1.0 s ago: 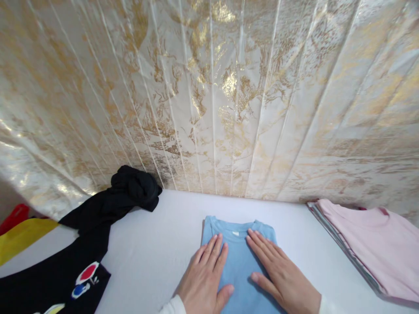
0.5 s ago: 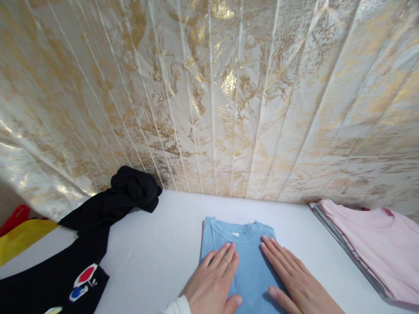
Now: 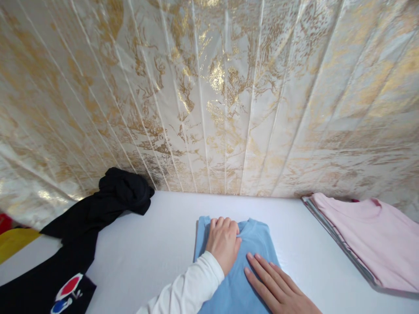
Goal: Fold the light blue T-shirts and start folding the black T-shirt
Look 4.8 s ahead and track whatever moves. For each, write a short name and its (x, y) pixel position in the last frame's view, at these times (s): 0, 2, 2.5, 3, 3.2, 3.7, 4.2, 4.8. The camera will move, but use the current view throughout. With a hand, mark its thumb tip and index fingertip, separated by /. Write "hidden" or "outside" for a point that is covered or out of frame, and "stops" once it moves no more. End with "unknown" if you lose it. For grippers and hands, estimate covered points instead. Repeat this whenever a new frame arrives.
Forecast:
light blue T-shirt: (240, 266) (232, 262) (244, 260) (243, 262) stops
right hand: (259, 306)/(246, 272) (212, 275)/(199, 247) (220, 278)/(211, 241) (229, 287)/(221, 242) (228, 291)/(220, 244) (243, 298)/(232, 264) (272, 240)/(267, 221) (273, 238)/(271, 240)

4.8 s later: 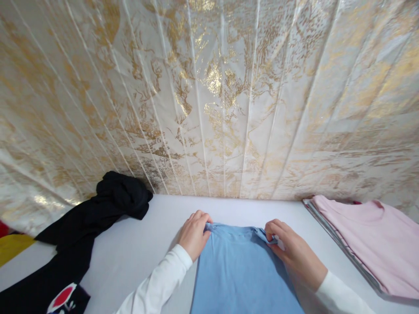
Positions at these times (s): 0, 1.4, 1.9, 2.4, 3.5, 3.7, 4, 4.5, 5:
light blue T-shirt: (241, 271) (268, 280) (221, 284) (221, 274) (220, 264) (220, 266) (219, 267) (219, 264) (220, 268)
right hand: (273, 243)/(271, 245) (292, 230)/(282, 220) (200, 220)/(203, 214) (260, 276)/(253, 251) (242, 230)/(240, 221) (244, 232)/(238, 228) (252, 234)/(243, 231) (242, 222)/(237, 215) (250, 239)/(246, 224)

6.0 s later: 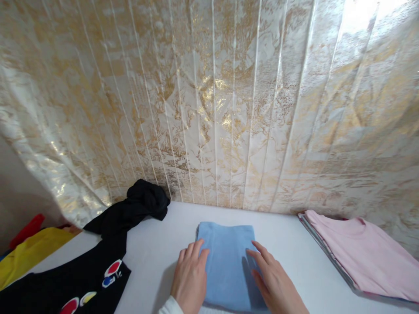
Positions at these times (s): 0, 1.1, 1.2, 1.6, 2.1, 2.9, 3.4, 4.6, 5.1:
light blue T-shirt: (228, 264) (232, 257) (233, 258) (235, 261) (234, 263) (232, 266) (232, 264) (246, 264) (274, 257)
left hand: (199, 271)/(212, 254) (228, 278)/(224, 249) (229, 281)/(224, 250) (228, 285)/(224, 250) (230, 249)/(221, 228) (226, 244)/(223, 225) (226, 276)/(229, 249) (279, 303)/(283, 293) (264, 272)/(260, 265)
right hand: (253, 269)/(245, 255) (213, 224)/(202, 222) (212, 225)/(204, 226) (208, 222)/(205, 219) (240, 251)/(243, 233) (235, 250)/(238, 229) (233, 286)/(231, 251) (263, 231)/(262, 230) (248, 207)/(250, 203)

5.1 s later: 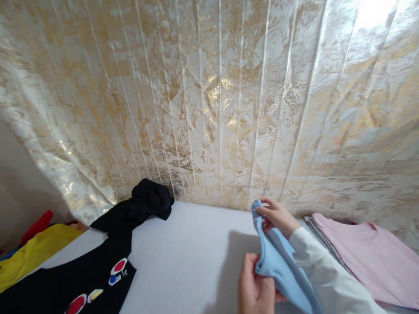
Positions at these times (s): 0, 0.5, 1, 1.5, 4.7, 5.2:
light blue T-shirt: (280, 262) (254, 273) (239, 268) (238, 265) (242, 266) (238, 262)
left hand: (270, 277)/(266, 270) (258, 302)/(260, 268) (239, 291)/(253, 260) (262, 235)/(262, 234) (270, 275)/(274, 253) (269, 302)/(273, 276)
right hand: (253, 209)/(255, 205) (280, 238)/(276, 235) (270, 237)/(262, 234) (273, 236)/(269, 237) unknown

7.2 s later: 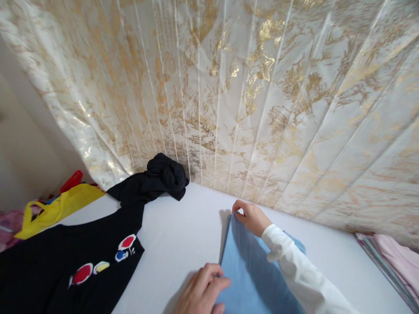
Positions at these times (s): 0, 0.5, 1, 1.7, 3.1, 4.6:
right hand: (239, 214)/(233, 213) (241, 217)/(233, 213) (247, 272)/(237, 244) (238, 282)/(237, 241) (267, 275)/(264, 241) (267, 271)/(271, 240)

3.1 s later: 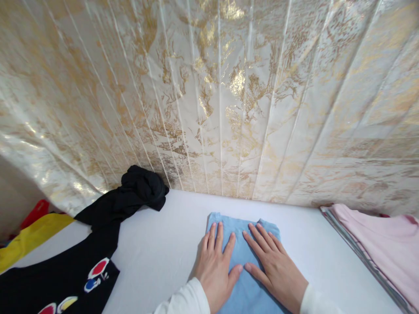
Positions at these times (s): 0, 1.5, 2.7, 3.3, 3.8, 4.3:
left hand: (240, 265)/(235, 234) (236, 255)/(233, 228) (235, 293)/(241, 257) outside/(236, 285) (238, 297)/(249, 266) (251, 295)/(253, 256)
right hand: (245, 265)/(241, 234) (246, 262)/(248, 231) outside/(243, 269) outside/(241, 297) (275, 295)/(263, 256) (252, 233)/(243, 233)

